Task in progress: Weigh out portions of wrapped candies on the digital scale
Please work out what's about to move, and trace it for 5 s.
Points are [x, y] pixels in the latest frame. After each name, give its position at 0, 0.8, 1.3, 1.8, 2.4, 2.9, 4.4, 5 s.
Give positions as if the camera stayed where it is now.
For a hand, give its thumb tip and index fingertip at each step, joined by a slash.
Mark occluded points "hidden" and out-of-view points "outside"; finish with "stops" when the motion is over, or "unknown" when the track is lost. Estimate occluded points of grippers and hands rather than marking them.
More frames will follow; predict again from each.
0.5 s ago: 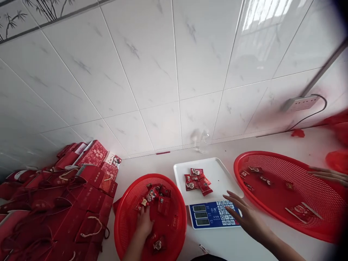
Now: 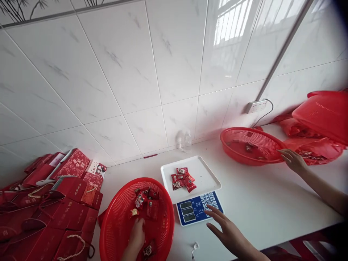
large red candy packet with small candies: [152, 209] [152, 209] [152, 209] [152, 209] [152, 209] [160, 213] [193, 220] [183, 217]
oval red plastic basket: hidden [292, 186] [272, 182] [268, 184] stops
left hand: [140, 233]/[146, 223] [151, 230]/[152, 223] [145, 226]/[145, 217] [163, 217]/[158, 204] [163, 223]/[155, 203] [162, 226]/[156, 204] [196, 212]/[189, 212] [181, 209]/[181, 208]
right hand: [207, 223]/[202, 212] [232, 210]/[224, 201] [240, 196]/[236, 190] [222, 191]/[221, 183] [213, 195]/[212, 188] [212, 196]/[208, 190] [195, 208]/[192, 209] [194, 199]/[189, 201]

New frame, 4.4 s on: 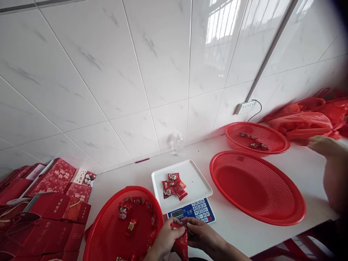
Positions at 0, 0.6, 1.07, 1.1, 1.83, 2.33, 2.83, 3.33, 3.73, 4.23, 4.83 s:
bunch of small red wrapped candies: [175, 187] [175, 187] [175, 187] [175, 187] [175, 181] [224, 169] [233, 190] stops
large red candy packet with small candies: [180, 239] [170, 236] [150, 240] [149, 240] [151, 228] [151, 233] [151, 233] [154, 231] [174, 192] [179, 182] [179, 182]
left hand: [186, 225]/[179, 225] [170, 223]/[171, 221] [148, 219]/[154, 225] [148, 219]/[154, 225] [150, 213]/[154, 219] [151, 214]/[155, 222] [149, 215]/[152, 221] [151, 211]/[155, 214] [167, 182]/[172, 186] [156, 192]/[153, 190] [134, 227]/[122, 218]
right hand: [184, 222]/[181, 222] [183, 213]/[178, 214] [153, 230]/[151, 205] [155, 222]/[154, 199] [170, 181]/[170, 181] [221, 167]/[223, 163] [172, 185]/[170, 175] [181, 179]/[177, 177] [232, 177]/[229, 175] [190, 192]/[186, 183] [183, 201]/[180, 192]

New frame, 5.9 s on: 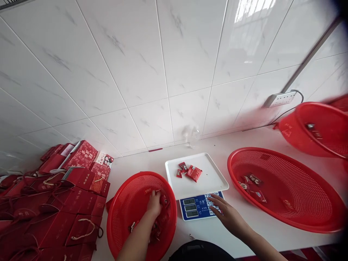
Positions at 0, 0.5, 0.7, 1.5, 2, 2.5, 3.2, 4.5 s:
handful of red wrapped candies: [159, 196] [168, 180] [186, 180] [188, 177] stops
round red plastic basket: [142, 217] [142, 217] [142, 217] [142, 217] [142, 217] [142, 217] [142, 217] [138, 205]
oval red plastic basket: [287, 189] [287, 189] [287, 189] [287, 189] [287, 189] [287, 189] [287, 189] [333, 195]
left hand: [161, 205]/[162, 197] [169, 184]/[169, 184] [185, 182]/[185, 176] [176, 178]/[176, 170] [168, 176]/[169, 170] [157, 222]/[148, 214] [154, 212]/[153, 199] [161, 223]/[162, 199]
right hand: [211, 205]/[207, 199] [211, 203]/[206, 197] [213, 204]/[208, 198] [211, 208]/[206, 200] [208, 208]/[202, 198] [217, 207]/[212, 200] [245, 205]/[242, 198] [264, 176]/[274, 168]

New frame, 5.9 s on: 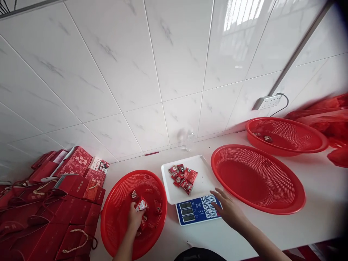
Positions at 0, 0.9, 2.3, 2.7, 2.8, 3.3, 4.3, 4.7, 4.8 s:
bunch of red, white and gold candies: [141, 206] [150, 213] hidden hidden [147, 211] [142, 198] [194, 179] stops
left hand: [144, 207]/[139, 204] [151, 215]/[148, 207] unknown
right hand: [211, 200]/[208, 191] [212, 174]/[213, 166] [225, 161]/[226, 159] [226, 176]/[227, 170] [224, 178]/[224, 172] [210, 187]/[207, 182] [210, 200]/[205, 193] [193, 195]/[187, 183] [195, 193]/[190, 181]

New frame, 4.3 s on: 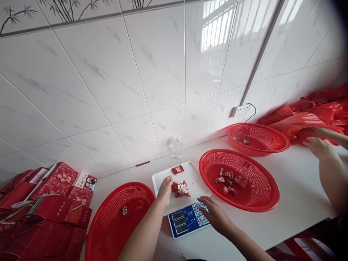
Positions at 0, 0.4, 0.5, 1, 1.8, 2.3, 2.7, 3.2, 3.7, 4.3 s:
few small red candies: [125, 211] [125, 211] [121, 208] [132, 201] [139, 197] [168, 185] [188, 168] stops
dark red candy packet: hidden hidden hidden hidden hidden hidden [175, 189] [186, 233] [184, 233] [183, 229]
left hand: [172, 178]/[172, 177] [136, 195]/[137, 193] [129, 205]/[129, 202] [141, 206]/[135, 200] [142, 197]/[144, 201] [171, 182]/[169, 178] [181, 188]/[178, 188] [187, 225]/[183, 228] [182, 223]/[180, 235] [177, 221]/[178, 232]
right hand: [199, 206]/[195, 200] [183, 204]/[177, 191] [186, 201]/[181, 189] [192, 204]/[190, 194] [193, 209]/[190, 201] [199, 211]/[195, 203] [198, 212]/[195, 204] [184, 229]/[190, 233] [181, 225]/[185, 236] [182, 216]/[183, 219]

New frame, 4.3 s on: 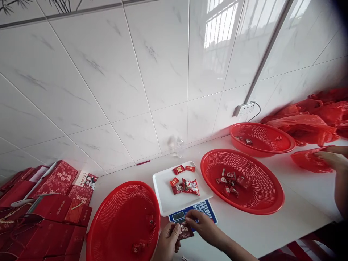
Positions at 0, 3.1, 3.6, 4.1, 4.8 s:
dark red candy packet: [185, 231] hidden hidden [165, 236] hidden
right hand: [183, 217]/[184, 221] [198, 206]/[194, 199] [177, 205]/[174, 200] [182, 203]/[177, 204] [183, 206]/[179, 196]

